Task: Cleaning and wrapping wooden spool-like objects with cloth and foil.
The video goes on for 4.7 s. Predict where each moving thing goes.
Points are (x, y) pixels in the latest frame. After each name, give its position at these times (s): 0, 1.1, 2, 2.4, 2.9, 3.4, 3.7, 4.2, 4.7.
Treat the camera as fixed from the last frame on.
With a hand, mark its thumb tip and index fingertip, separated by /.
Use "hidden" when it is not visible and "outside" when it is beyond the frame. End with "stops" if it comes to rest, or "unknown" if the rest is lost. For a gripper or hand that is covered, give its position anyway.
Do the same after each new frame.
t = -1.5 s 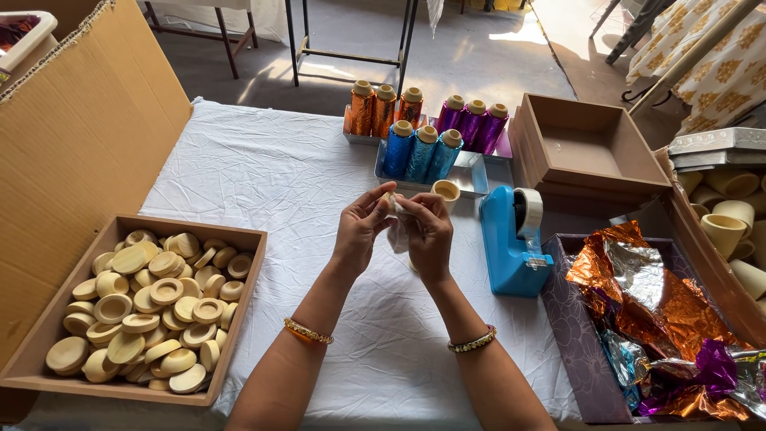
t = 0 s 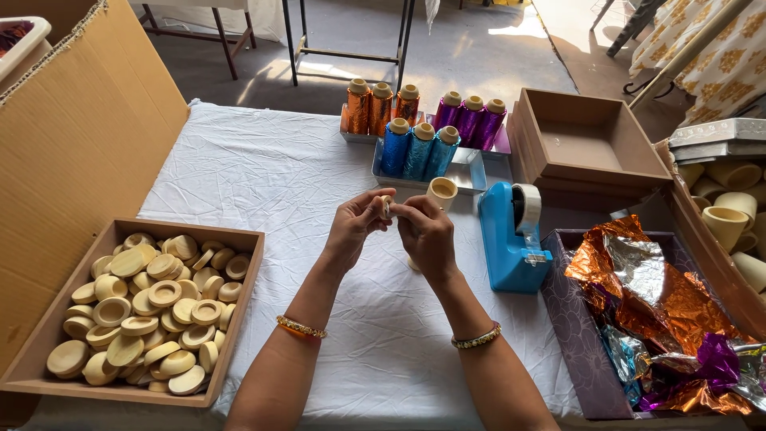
white wiping cloth: (396, 215) (367, 244) (350, 238) (322, 244) stops
flat wooden ring cap: (385, 207) (358, 183) (438, 251) (440, 258) (444, 250) stops
blue and silver foil sheet: (625, 359) (625, 359) (625, 359) (625, 359) (625, 359) (625, 359) (625, 359) (639, 341) (650, 328)
left hand: (379, 198)/(392, 193) (352, 190)/(353, 170) (346, 226)/(344, 222) (369, 214)/(367, 218) (395, 225)/(381, 229) (402, 218)/(383, 223) (396, 205)/(389, 209) (485, 276)/(480, 274) (656, 392)/(641, 323)
right hand: (392, 218)/(390, 212) (384, 220)/(377, 209) (427, 268)/(428, 245) (436, 257)/(435, 243) (460, 228)/(459, 219) outside (694, 314)/(689, 293) (656, 330)/(649, 308) (668, 325)/(681, 296)

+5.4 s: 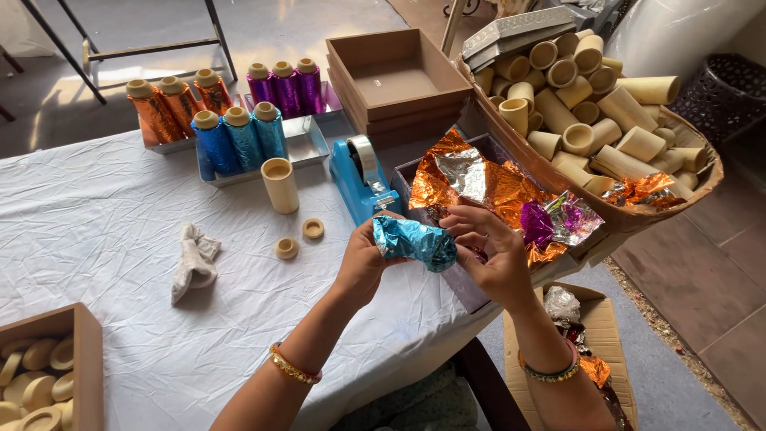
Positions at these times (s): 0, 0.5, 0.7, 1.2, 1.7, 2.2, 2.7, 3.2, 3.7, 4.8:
blue and silver foil sheet: (414, 241) (297, 235) (239, 229) (259, 273) (249, 259) (252, 254) (244, 242) (248, 240) (254, 244) (238, 238)
left hand: (408, 240)/(407, 226) (288, 237)/(286, 226) (225, 236)/(219, 225) (204, 235)/(206, 211) (255, 254)/(248, 225) (247, 251)/(241, 232) (238, 241)/(213, 224) (253, 253)/(244, 240) (261, 255)/(251, 253) (249, 254)/(241, 254)
right hand: (448, 249)/(451, 211) (332, 234)/(330, 228) (296, 205)/(295, 207) (265, 202)/(265, 201) (249, 235)/(249, 217) (262, 232)/(260, 229) (256, 235)/(256, 208) (252, 238)/(247, 217) (257, 238)/(244, 203) (252, 248)/(233, 227)

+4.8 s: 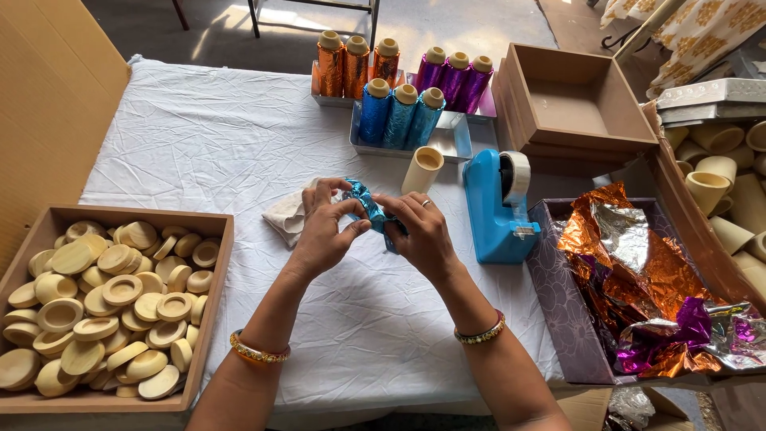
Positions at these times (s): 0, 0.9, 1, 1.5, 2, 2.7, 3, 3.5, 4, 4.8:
blue and silver foil sheet: (370, 208) (381, 204) (381, 199) (372, 210) (411, 211) (395, 231) (390, 225) (375, 210) (373, 214) (364, 209)
hollow wooden tube: (421, 171) (421, 171) (421, 171) (421, 171) (421, 171) (421, 171) (421, 171) (427, 172) (446, 168) (378, 253)
left hand: (373, 227)/(364, 224) (372, 229)/(362, 228) (372, 222)/(365, 221) (375, 243)/(375, 210) (371, 241)/(361, 238) (346, 212)/(345, 207) (358, 222)/(348, 212) (367, 253)/(376, 249) (362, 273)/(372, 267) (359, 292)/(390, 239)
right hand: (378, 223)/(375, 198) (400, 210)/(399, 189) (412, 209)/(407, 185) (402, 210)/(406, 203) (465, 189)/(469, 182) (422, 206)/(428, 203) (435, 201)/(439, 195) (419, 200)/(437, 165) (431, 200)/(448, 170) (406, 223)/(402, 201)

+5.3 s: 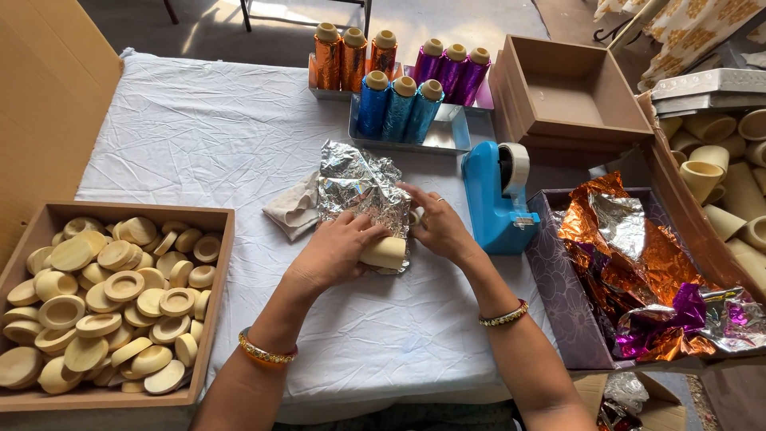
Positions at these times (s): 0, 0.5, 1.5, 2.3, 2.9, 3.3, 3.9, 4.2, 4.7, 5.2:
wooden cap with raised neck: (416, 215) (452, 198) stops
blue and silver foil sheet: (363, 198) (366, 196) (360, 204) (368, 202) (368, 190) (361, 211) (392, 215) (385, 201) (378, 210) (368, 202)
hollow wooden tube: (378, 251) (380, 263) (382, 263) (379, 225) (381, 251) (374, 248) (363, 262) (370, 274) (371, 279) (377, 273)
left hand: (367, 276)/(389, 231) (361, 274)/(373, 249) (368, 279)/(384, 250) (375, 224)/(378, 204) (362, 264)/(373, 231) (341, 197)/(342, 196) (366, 213)/(377, 196) (411, 226)/(425, 218) (394, 195)/(403, 169) (342, 186)/(340, 160)
right hand: (411, 227)/(398, 183) (371, 229)/(350, 208) (377, 201)/(379, 167) (374, 350)/(362, 278) (355, 210)/(330, 201) (363, 203)/(354, 173) (373, 282)/(357, 243) (386, 294)/(372, 256) (388, 299)/(368, 256) (389, 292)/(368, 247)

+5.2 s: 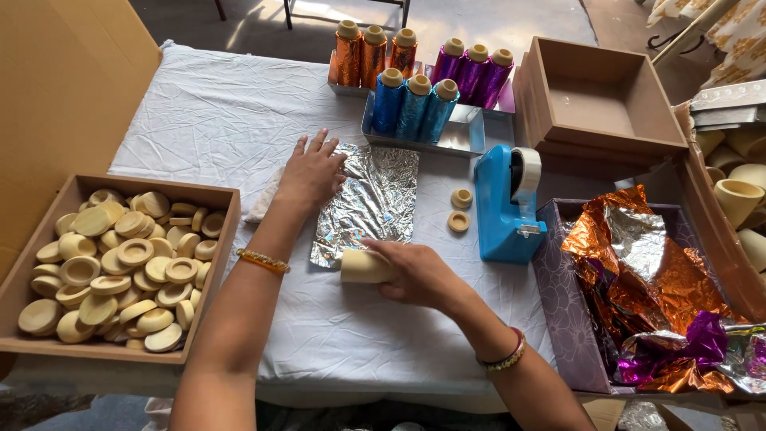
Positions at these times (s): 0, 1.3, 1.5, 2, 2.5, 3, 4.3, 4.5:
blue and silver foil sheet: (367, 206) (367, 206) (367, 206) (361, 190) (359, 193) stops
hollow wooden tube: (370, 266) (371, 235) (372, 233) stops
left hand: (348, 178)/(349, 152) (364, 249)/(373, 226) (366, 287)/(375, 222) (367, 248)/(371, 223) (372, 237)/(370, 222) (371, 234)/(368, 217) (367, 228)/(366, 218) (367, 230)/(365, 221)
right hand: (381, 286)/(364, 240) (387, 266)/(380, 255) (389, 254)/(392, 248) (394, 258)/(389, 223) (385, 246)/(385, 230) (382, 252)/(378, 227) (402, 221)/(399, 212) (393, 232)/(392, 215)

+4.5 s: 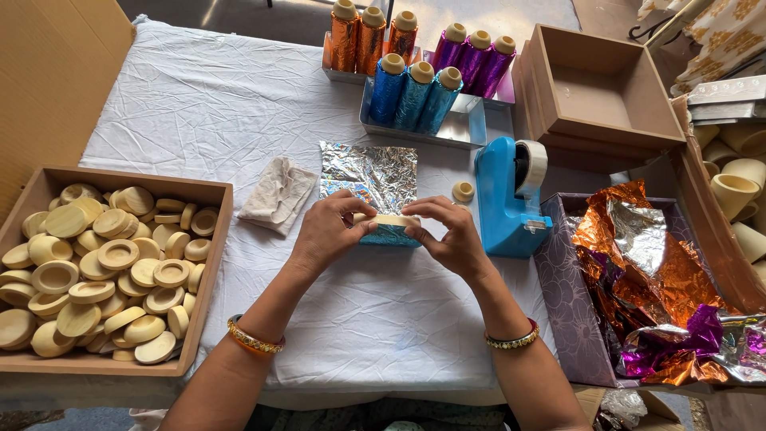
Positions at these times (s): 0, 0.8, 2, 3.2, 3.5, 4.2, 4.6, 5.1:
hollow wooden tube: (384, 225) (385, 221) (384, 219) (387, 213) (389, 212) (388, 205) stops
left hand: (376, 226)/(373, 216) (384, 231)/(394, 216) (366, 243)/(355, 206) (390, 221)/(401, 195) (393, 236)/(400, 201) (396, 220)/(399, 188) (394, 221)/(407, 162) (393, 226)/(395, 184)
right hand: (405, 228)/(403, 211) (400, 225)/(396, 210) (406, 238)/(404, 208) (407, 176)/(408, 176) (405, 179)/(406, 179) (404, 184)/(404, 183) stops

